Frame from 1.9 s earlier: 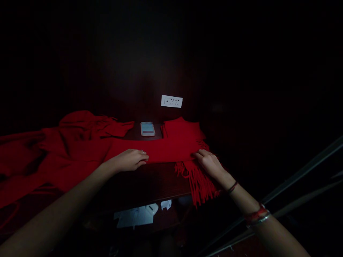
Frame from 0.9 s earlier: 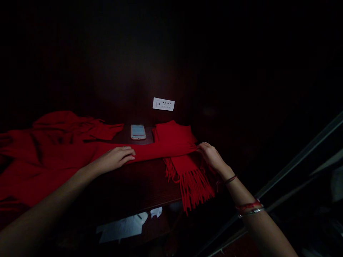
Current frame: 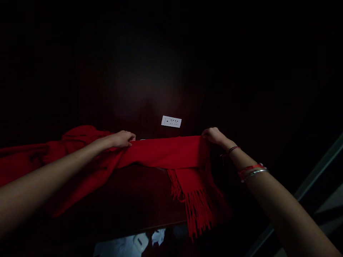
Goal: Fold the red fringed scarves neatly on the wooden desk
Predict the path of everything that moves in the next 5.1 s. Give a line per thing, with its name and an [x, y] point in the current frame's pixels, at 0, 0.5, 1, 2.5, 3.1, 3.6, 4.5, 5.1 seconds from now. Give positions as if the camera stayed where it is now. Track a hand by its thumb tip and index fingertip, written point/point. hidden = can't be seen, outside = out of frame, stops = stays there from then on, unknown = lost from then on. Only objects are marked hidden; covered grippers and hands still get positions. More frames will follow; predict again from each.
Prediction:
long red fringed scarf: [129, 153] [138, 165] [138, 171] [123, 167] [124, 166] [125, 166] [122, 168] [119, 169]
right hand: [204, 137]/[201, 138] [210, 161]/[206, 161] [212, 179]/[209, 183] [163, 183]/[159, 181] [164, 189]/[161, 186] [165, 187]/[163, 185] [166, 189]/[163, 191] [167, 191]/[159, 188]

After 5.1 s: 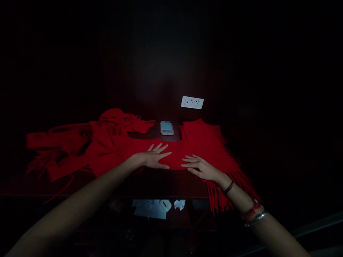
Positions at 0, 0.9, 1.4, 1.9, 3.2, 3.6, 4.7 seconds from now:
long red fringed scarf: [145, 146] [144, 145] [143, 146] [140, 147] [142, 145] [145, 147] [134, 155]
left hand: [169, 169]/[170, 153] [159, 161]/[157, 161] [157, 166]/[155, 167] [155, 169]/[158, 168] [164, 157]/[169, 151] [176, 153]/[181, 149] [105, 148]/[118, 145]
right hand: [189, 170]/[181, 166] [179, 166]/[177, 165] [181, 169]/[179, 168] [173, 168]/[169, 164] [176, 172]/[171, 171] [177, 172]/[171, 170] [179, 170]/[176, 170]

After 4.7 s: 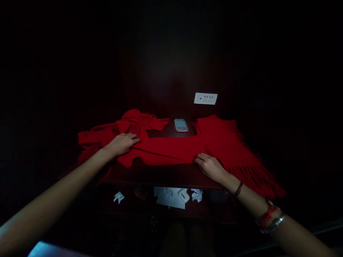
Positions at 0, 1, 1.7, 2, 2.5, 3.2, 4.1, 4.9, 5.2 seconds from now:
right hand: [198, 164]/[195, 164] [193, 162]/[191, 163] [186, 162]/[186, 162] [188, 161]/[187, 161] [188, 164]/[185, 166] [188, 165]/[187, 166] [189, 163]/[190, 152] [201, 142]/[200, 134] [211, 142]/[210, 136]

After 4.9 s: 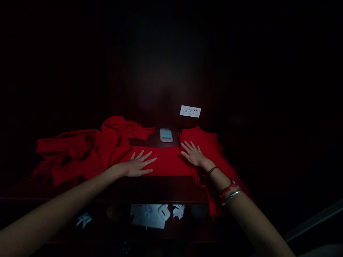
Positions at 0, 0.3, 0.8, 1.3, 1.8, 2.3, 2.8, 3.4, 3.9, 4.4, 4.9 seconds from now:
long red fringed scarf: [142, 156] [139, 155] [141, 154] [140, 156] [141, 154] [150, 159] [147, 162] [143, 156] [142, 157] [142, 158] [141, 161]
right hand: [184, 152]/[184, 145] [194, 153]/[193, 147] [196, 157]/[195, 149] [173, 175]/[173, 165] [213, 162]/[214, 161] [200, 174]/[197, 169] [182, 176]/[182, 176] [178, 174]/[178, 173] [179, 171]/[181, 173] [177, 172]/[177, 173] [178, 176]/[176, 175]

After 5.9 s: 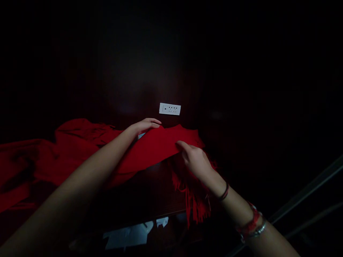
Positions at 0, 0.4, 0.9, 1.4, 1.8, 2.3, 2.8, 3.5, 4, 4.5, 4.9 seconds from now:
long red fringed scarf: [137, 156] [135, 154] [136, 156] [134, 150] [128, 160] [119, 152] [125, 157] [120, 157] [121, 156] [124, 164] [123, 163]
left hand: [160, 128]/[162, 124] [188, 132]/[190, 130] [190, 138]/[192, 137] [182, 150]/[182, 146] [145, 157]/[148, 156] [147, 154]/[158, 151] [167, 170]/[176, 160] [145, 160]/[151, 157] [135, 173]/[140, 170] [170, 175]/[171, 175] [171, 175]/[171, 176]
right hand: [184, 153]/[177, 143] [212, 157]/[204, 149] [212, 163]/[209, 161] [205, 163]/[199, 160] [200, 163]/[198, 165] [195, 163]/[193, 163] [187, 162]/[185, 161] [193, 162]/[190, 162] [193, 173]/[190, 172] [194, 174]/[189, 172] [196, 154]/[194, 148]

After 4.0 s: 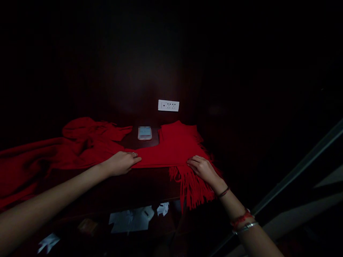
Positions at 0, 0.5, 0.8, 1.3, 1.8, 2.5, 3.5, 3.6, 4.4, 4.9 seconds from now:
long red fringed scarf: [121, 150] [124, 157] [123, 156] [119, 156] [117, 156] [117, 160] [110, 154] [113, 156] [116, 155] [124, 158]
left hand: [134, 165]/[139, 163] [167, 167]/[168, 167] [168, 167]/[169, 168] [155, 168]/[158, 168] [153, 156]/[152, 148] [102, 154]/[98, 152] [95, 140]/[94, 142] [116, 151]/[119, 146] [148, 151]/[150, 150] [148, 143]/[147, 146]
right hand: [189, 165]/[186, 164] [189, 165]/[185, 164] [191, 147]/[190, 141] [173, 149]/[175, 141] unknown

